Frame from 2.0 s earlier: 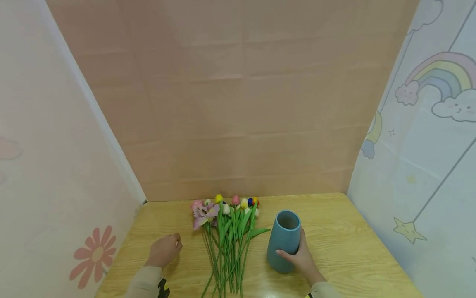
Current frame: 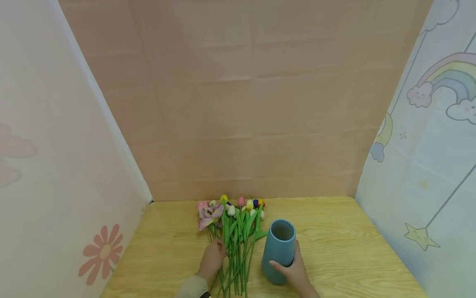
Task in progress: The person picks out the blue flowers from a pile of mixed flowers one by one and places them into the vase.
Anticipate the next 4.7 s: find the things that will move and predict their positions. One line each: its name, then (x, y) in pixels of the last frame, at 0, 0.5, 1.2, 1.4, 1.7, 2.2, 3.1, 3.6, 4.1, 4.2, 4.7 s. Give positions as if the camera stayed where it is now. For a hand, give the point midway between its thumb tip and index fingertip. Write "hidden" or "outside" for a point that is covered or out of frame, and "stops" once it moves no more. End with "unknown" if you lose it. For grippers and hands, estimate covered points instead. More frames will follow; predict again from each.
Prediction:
yellow tulip: (224, 199) (216, 178) (184, 209) (188, 210) stops
pink rose: (202, 205) (202, 205) (202, 205) (202, 205) (202, 205) (202, 205) (198, 201) (186, 188) (194, 183) (191, 185) (183, 204)
left hand: (226, 250) (205, 234) (172, 259) (172, 267) (174, 269) (204, 251) (215, 262) (203, 247) (180, 244) (176, 246) (172, 259)

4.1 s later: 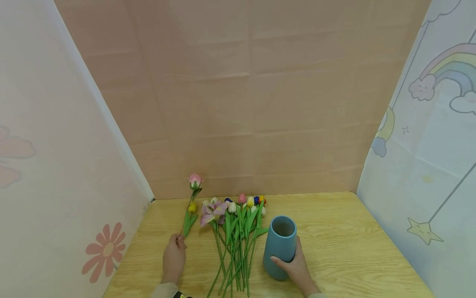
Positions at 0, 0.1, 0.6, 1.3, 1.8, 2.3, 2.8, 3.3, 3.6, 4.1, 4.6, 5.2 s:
pink rose: (195, 180) (192, 183) (184, 202) (179, 205) stops
white tulip: (232, 207) (232, 207) (232, 207) (232, 207) (232, 207) (232, 207) (232, 209) (232, 195) (210, 183) (186, 199) (186, 209) (200, 213)
left hand: (182, 241) (178, 244) (174, 257) (181, 256) (226, 263) (223, 259) (215, 249) (207, 237) (190, 231) (171, 243) (171, 257) (190, 250)

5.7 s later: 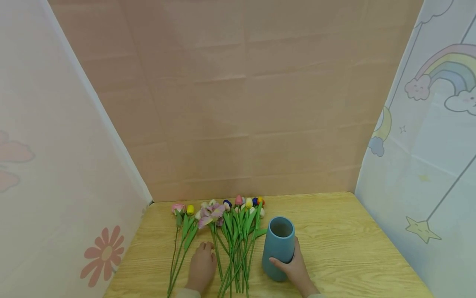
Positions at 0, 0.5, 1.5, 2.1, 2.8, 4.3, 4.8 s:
large lilac flower: (210, 214) (210, 214) (211, 211) (215, 203) (174, 189) (175, 217) (175, 217)
left hand: (216, 256) (223, 258) (217, 250) (209, 239) (171, 229) (171, 256) (191, 243)

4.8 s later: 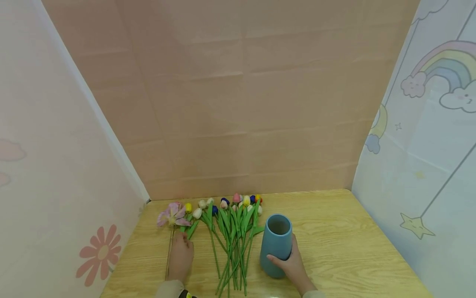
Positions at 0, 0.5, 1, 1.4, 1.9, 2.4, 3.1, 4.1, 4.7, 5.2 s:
white tulip: (210, 201) (210, 201) (210, 201) (210, 201) (211, 201) (196, 186) (190, 202) stops
left hand: (189, 242) (214, 248) (216, 250) (210, 250) (205, 242) (189, 237) (180, 252) (198, 247) (241, 250) (244, 251)

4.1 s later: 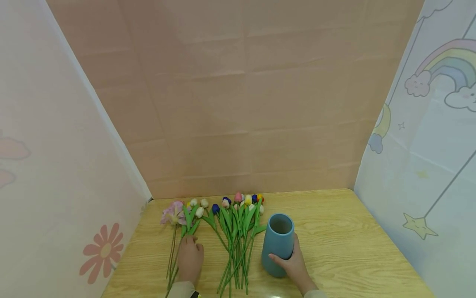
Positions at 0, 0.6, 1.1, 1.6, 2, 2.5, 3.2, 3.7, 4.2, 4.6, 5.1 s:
pink tulip: (238, 197) (238, 197) (238, 197) (239, 198) (236, 199) (238, 200) (241, 197) (215, 189) (189, 197) (187, 201) (187, 201)
left hand: (200, 245) (243, 249) (245, 250) (242, 246) (233, 243) (224, 242) (220, 242) (200, 237) (179, 246) (177, 251) (178, 250)

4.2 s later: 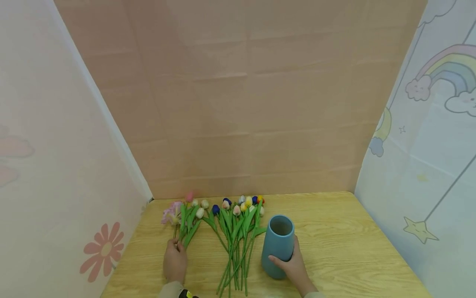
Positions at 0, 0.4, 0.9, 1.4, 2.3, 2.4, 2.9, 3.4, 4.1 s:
pale peach tulip: (237, 210) (237, 210) (237, 210) (237, 210) (237, 210) (236, 210) (237, 209) (236, 206) (203, 181)
left hand: (179, 246) (177, 251) (178, 250) (200, 242) (234, 257) (234, 258) (227, 252) (222, 244) (196, 227)

